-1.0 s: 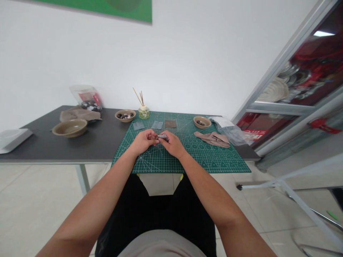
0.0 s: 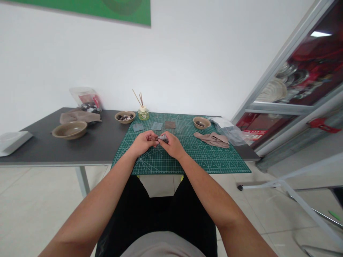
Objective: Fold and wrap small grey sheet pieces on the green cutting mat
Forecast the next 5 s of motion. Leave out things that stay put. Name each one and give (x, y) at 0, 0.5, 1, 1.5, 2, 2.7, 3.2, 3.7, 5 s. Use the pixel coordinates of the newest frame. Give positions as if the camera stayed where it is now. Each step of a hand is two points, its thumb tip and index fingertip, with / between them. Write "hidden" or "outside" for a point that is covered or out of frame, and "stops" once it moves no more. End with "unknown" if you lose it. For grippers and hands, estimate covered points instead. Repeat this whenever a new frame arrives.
small dark stone: (157, 138) (156, 136) (156, 135) (157, 137) (157, 137) (156, 137) (152, 132) (152, 133) (157, 142)
left hand: (160, 143)/(155, 140) (159, 140)/(155, 139) (158, 139)/(156, 135) (159, 140)/(158, 139) (159, 141)/(157, 140) (159, 141)/(156, 140) (155, 136)/(153, 133) (155, 136)/(153, 133) (158, 145)/(160, 142)
right hand: (159, 140)/(159, 139) (160, 138)/(161, 137) (161, 137)/(159, 137) (160, 139)/(159, 137) (159, 139)/(161, 138) (159, 139)/(159, 137) (162, 136)/(163, 132) (165, 137)/(165, 136) (160, 143)/(160, 143)

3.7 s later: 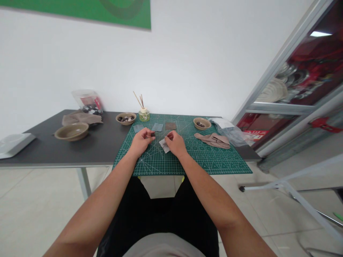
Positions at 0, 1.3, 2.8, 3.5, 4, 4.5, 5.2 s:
small dark stone: (153, 134) (158, 143) (157, 145) stops
left hand: (156, 137)/(153, 134) (159, 146)/(161, 143) stops
right hand: (165, 138)/(166, 137) (161, 144)/(161, 144) stops

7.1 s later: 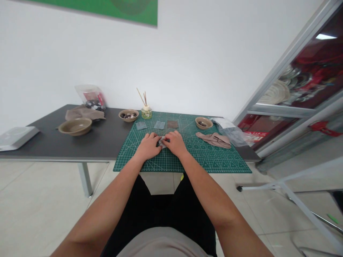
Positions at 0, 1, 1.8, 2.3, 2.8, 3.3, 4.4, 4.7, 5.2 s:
small grey sandpaper piece: (162, 142) (166, 142) (185, 126) hidden hidden hidden (188, 128) stops
small dark stone: (158, 143) (153, 138) (153, 138) (153, 139) (153, 138) (152, 137) hidden hidden hidden
left hand: (160, 146)/(162, 139) (158, 138)/(157, 138) stops
right hand: (162, 141)/(163, 143) (168, 138)/(168, 132) (183, 127)/(182, 123) (167, 128)/(170, 122) (170, 125)/(173, 119) (176, 119)/(177, 116) (161, 139)/(154, 132) (159, 142)/(152, 134) (159, 142)/(152, 134)

